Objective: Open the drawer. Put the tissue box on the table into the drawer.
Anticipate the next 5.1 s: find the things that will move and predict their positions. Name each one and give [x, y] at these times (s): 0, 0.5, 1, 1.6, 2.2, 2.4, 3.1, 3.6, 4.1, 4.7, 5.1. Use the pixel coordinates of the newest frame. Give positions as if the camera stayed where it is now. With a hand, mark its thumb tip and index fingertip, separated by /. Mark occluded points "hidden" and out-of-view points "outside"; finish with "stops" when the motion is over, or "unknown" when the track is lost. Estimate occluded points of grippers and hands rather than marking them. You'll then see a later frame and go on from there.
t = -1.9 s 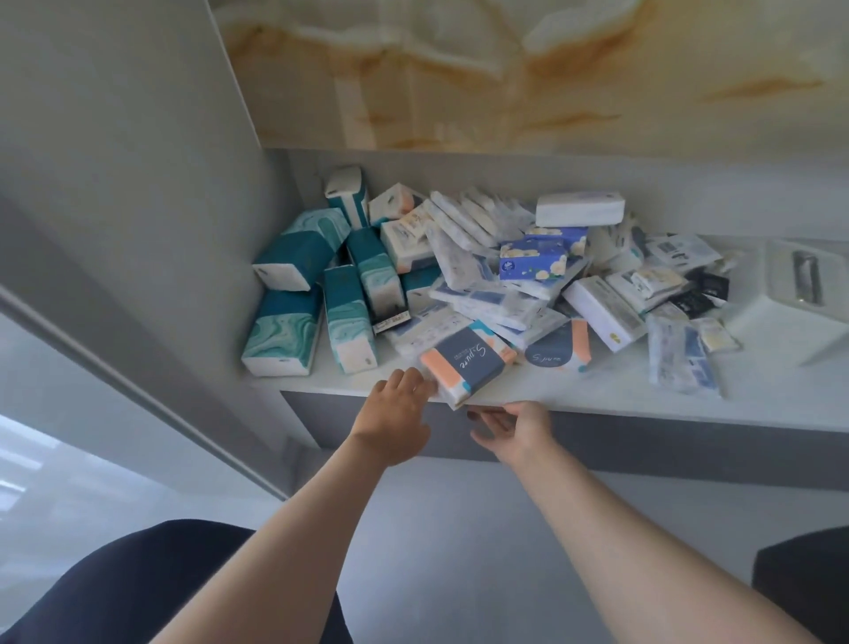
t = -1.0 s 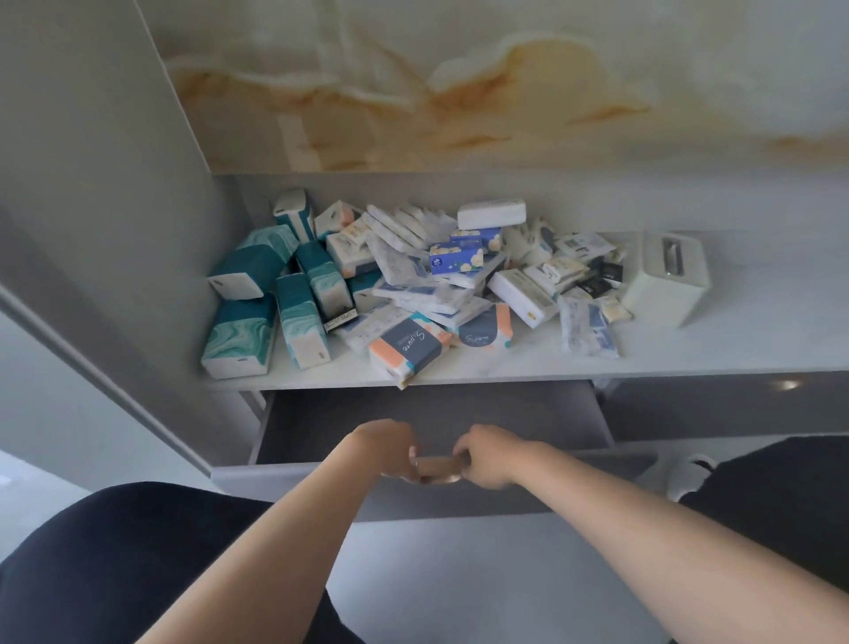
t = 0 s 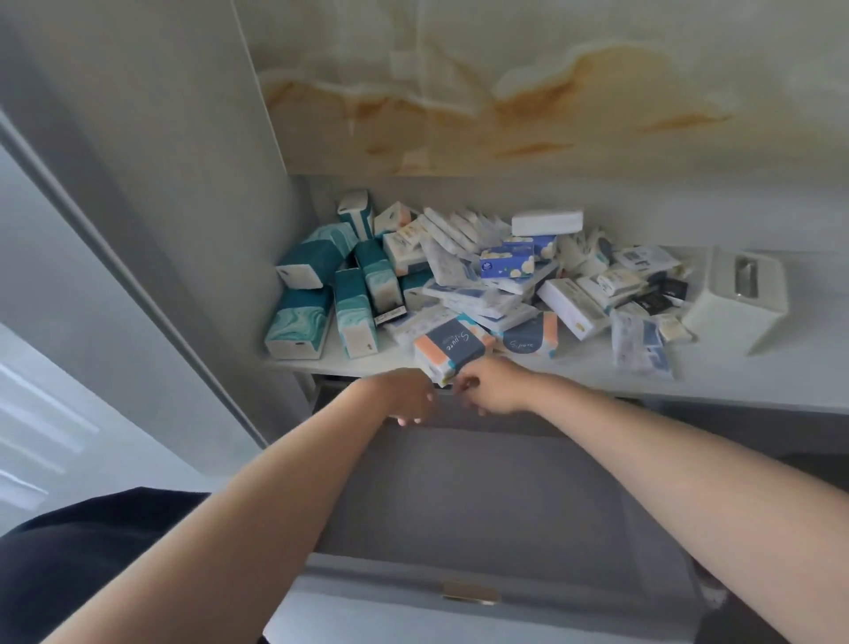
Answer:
teal and white tissue pack: [354, 312] [354, 307] [354, 340] [338, 493] [362, 502] [367, 513] [343, 410] [331, 408] [310, 417] stops
teal and white tissue pack: [300, 323] [300, 323] [300, 323] [300, 323] [300, 323] [300, 323] [300, 323] [300, 323] [301, 317] [318, 330] [334, 333]
left hand: [432, 410]/[428, 415] [350, 322]/[337, 294] [360, 335]/[348, 309] [338, 421]/[344, 416] [339, 494]/[341, 446] [354, 501]/[343, 466] [340, 424]/[336, 385] [331, 416]/[335, 393] [290, 345]/[283, 320] [311, 349]/[300, 323] [336, 375]/[318, 296]
right hand: [472, 394]/[454, 398] [366, 331]/[365, 294] [350, 358]/[356, 306] [349, 468]/[348, 448] [358, 531]/[371, 496] [373, 533]/[378, 485] [340, 443]/[365, 394] [344, 439]/[351, 414] [318, 357]/[306, 320] [333, 383]/[318, 327] [322, 350]/[335, 322]

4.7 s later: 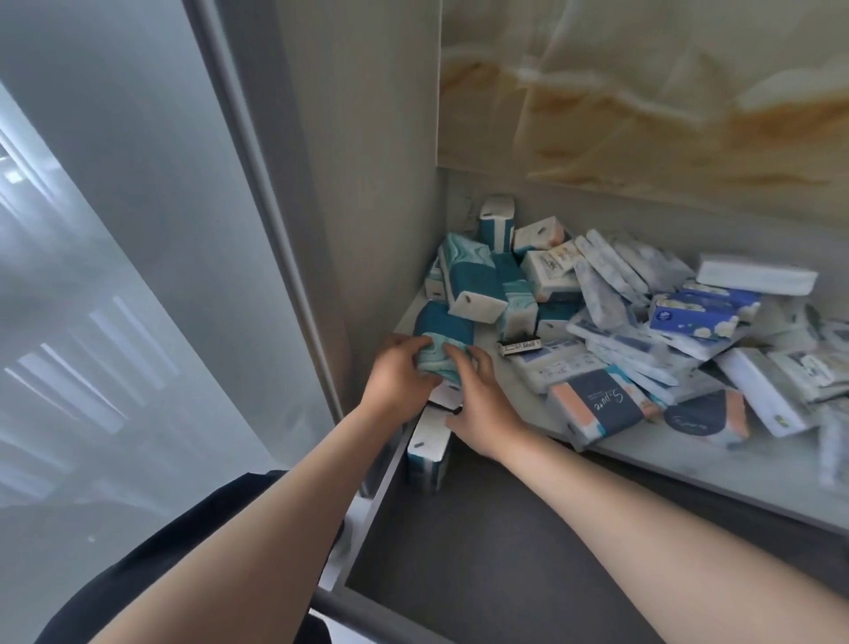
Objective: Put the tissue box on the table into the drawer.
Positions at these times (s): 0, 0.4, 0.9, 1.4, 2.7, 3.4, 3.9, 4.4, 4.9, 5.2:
teal and white tissue pack: [428, 449] [428, 449] [428, 449] [439, 425] [432, 446] stops
teal and white tissue pack: [442, 348] [477, 363] [483, 451] [470, 462] [469, 455] stops
teal and white tissue pack: [471, 277] [471, 277] [471, 277] [471, 277] [459, 289] [461, 358] [515, 465] [509, 475] stops
left hand: [437, 371]/[428, 337] [477, 419]/[472, 317] [490, 469]/[482, 380] [444, 464]/[457, 421] [456, 329]/[441, 294] [460, 346]/[447, 308] [524, 427]/[511, 389] [482, 482]/[494, 437] [489, 483]/[505, 446] [507, 429]/[512, 411]
right hand: [451, 415]/[447, 347] [462, 383]/[478, 350] [484, 474]/[491, 383] [458, 481]/[489, 422] [472, 343]/[478, 296] [458, 403]/[471, 348] [501, 502]/[521, 411] [506, 500]/[524, 449] [501, 503]/[519, 452] [528, 462]/[519, 442]

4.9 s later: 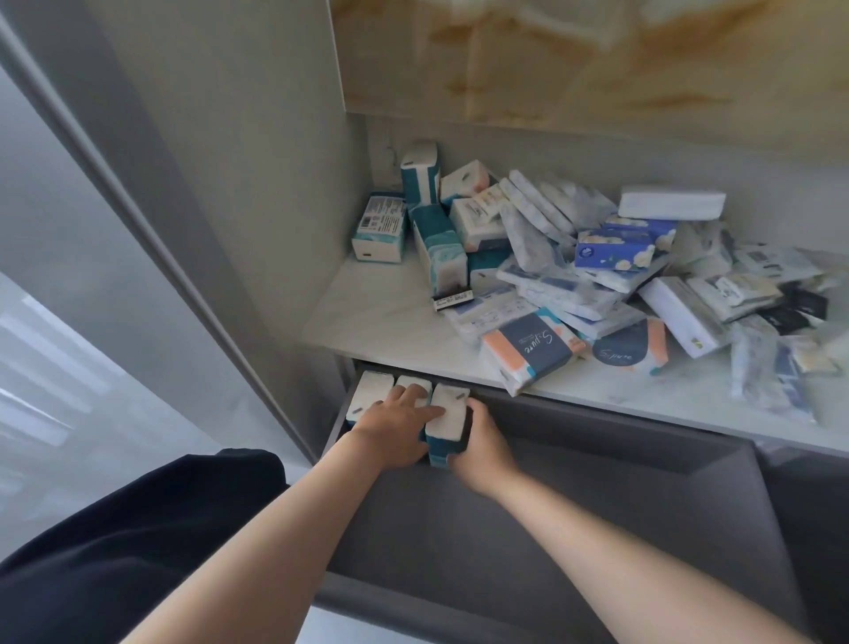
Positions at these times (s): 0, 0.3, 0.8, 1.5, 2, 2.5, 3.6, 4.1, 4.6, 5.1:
teal and white tissue pack: [439, 248] [439, 248] [434, 247] [389, 268] [366, 366] [366, 459] [359, 467] stops
teal and white tissue pack: [381, 227] [381, 227] [381, 227] [381, 227] [381, 227] [381, 227] [381, 227] [368, 217] [375, 241] [376, 268]
left hand: [428, 439]/[444, 401] [440, 383]/[446, 366] [421, 283]/[412, 258] [390, 289]/[369, 241] [366, 353]/[352, 312] [361, 466]/[357, 409] [372, 325]/[373, 307] [365, 265]/[359, 230] [377, 274]/[369, 244] [392, 309]/[361, 246]
right hand: [443, 456]/[459, 404] [463, 413]/[455, 395] [450, 289]/[458, 236] [391, 290]/[395, 230] [361, 395]/[376, 304] [361, 504]/[373, 422] [399, 338]/[388, 326] [389, 269]/[377, 215] [401, 278]/[381, 253] [385, 311]/[387, 256]

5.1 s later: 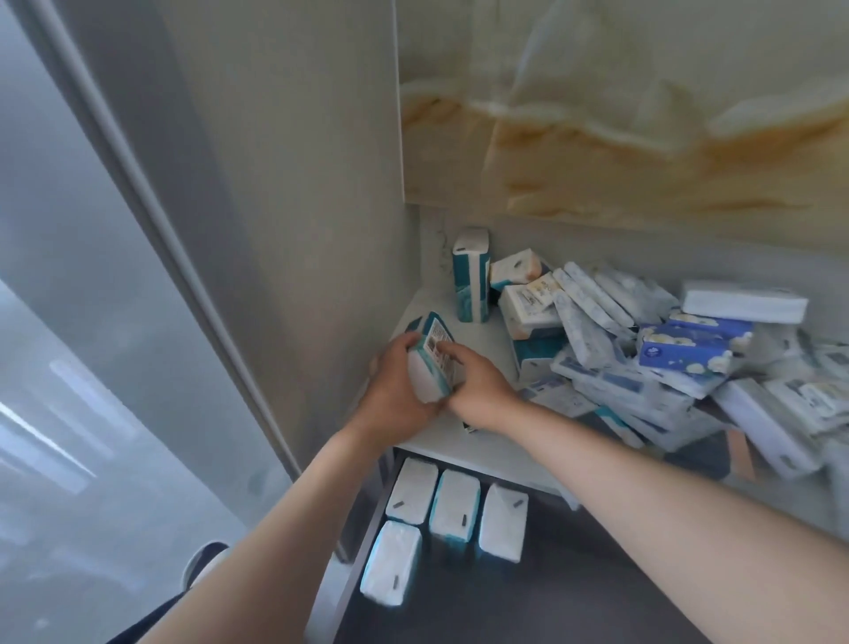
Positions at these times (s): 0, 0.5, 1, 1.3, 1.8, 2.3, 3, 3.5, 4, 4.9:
teal and white tissue pack: [430, 359] [435, 452] [452, 576] [436, 579] stops
teal and white tissue pack: [471, 275] [471, 275] [471, 275] [471, 275] [471, 275] [471, 275] [458, 274] [427, 331] [420, 446] [520, 611]
left hand: [444, 404]/[415, 335] [442, 516]/[444, 406] [445, 605]/[451, 508] [417, 596]/[435, 523] [430, 574]/[439, 509] [462, 349]/[458, 330] [457, 279]/[452, 257] [447, 325]/[409, 299] [449, 437]/[411, 397] [428, 594]/[467, 540]
right hand: [435, 402]/[438, 343] [429, 528]/[435, 406] [459, 643]/[463, 524] [435, 635]/[443, 544] [444, 643]/[447, 520] [492, 355]/[480, 333] [458, 285]/[458, 250] [461, 342]/[439, 308] [400, 479]/[456, 359] outside/[519, 530]

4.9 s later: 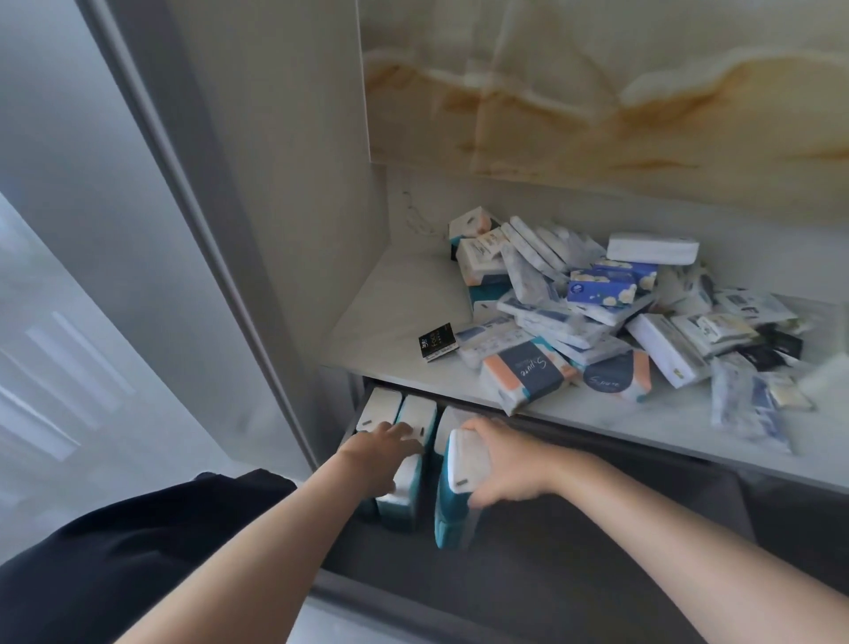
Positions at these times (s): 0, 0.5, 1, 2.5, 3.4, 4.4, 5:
teal and white tissue pack: [460, 486] [434, 486] [437, 493] [440, 475] stops
teal and white tissue pack: [490, 296] [490, 296] [490, 296] [438, 289] [405, 283] [430, 347] [360, 499]
left hand: [390, 482]/[423, 444] [418, 514]/[439, 424] [418, 500]/[435, 424] [438, 310]/[432, 287] [414, 311]/[395, 277] [423, 352]/[420, 293] [358, 467]/[370, 445]
right hand: [469, 502]/[461, 427] [425, 526]/[438, 438] [464, 491]/[454, 429] [444, 317]/[432, 284] [439, 311]/[424, 296] [438, 360]/[440, 312] [409, 505]/[364, 417]

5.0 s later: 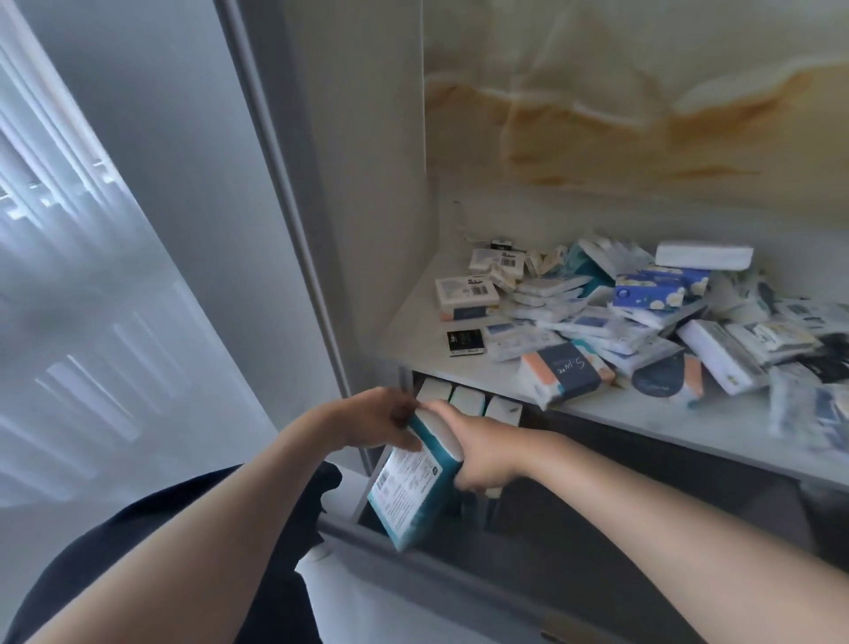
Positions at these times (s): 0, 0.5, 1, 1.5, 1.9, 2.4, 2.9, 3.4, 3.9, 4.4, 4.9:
teal and white tissue pack: [415, 478] [400, 482] [394, 503] stops
teal and white tissue pack: [584, 266] [584, 266] [584, 266] [584, 266] [584, 266] [584, 266] [578, 257] [550, 256] [531, 275] [535, 254] [482, 330]
left hand: [415, 447]/[425, 429] [384, 441]/[402, 438] [389, 502]/[398, 463] [389, 510]/[399, 462] [435, 434]/[434, 411] [530, 300]/[532, 291] [561, 299]/[563, 281] [539, 290]/[534, 257] [521, 287]/[537, 253] [523, 268]/[527, 230] [473, 334]/[485, 292]
right hand: [461, 485]/[421, 403] [403, 493]/[419, 424] [406, 536]/[408, 472] [417, 531]/[403, 511] [444, 462]/[432, 462] [586, 309]/[566, 299] [601, 287]/[585, 270] [575, 288]/[556, 281] [546, 291]/[545, 260] [551, 275]/[548, 232] [489, 336]/[495, 288]

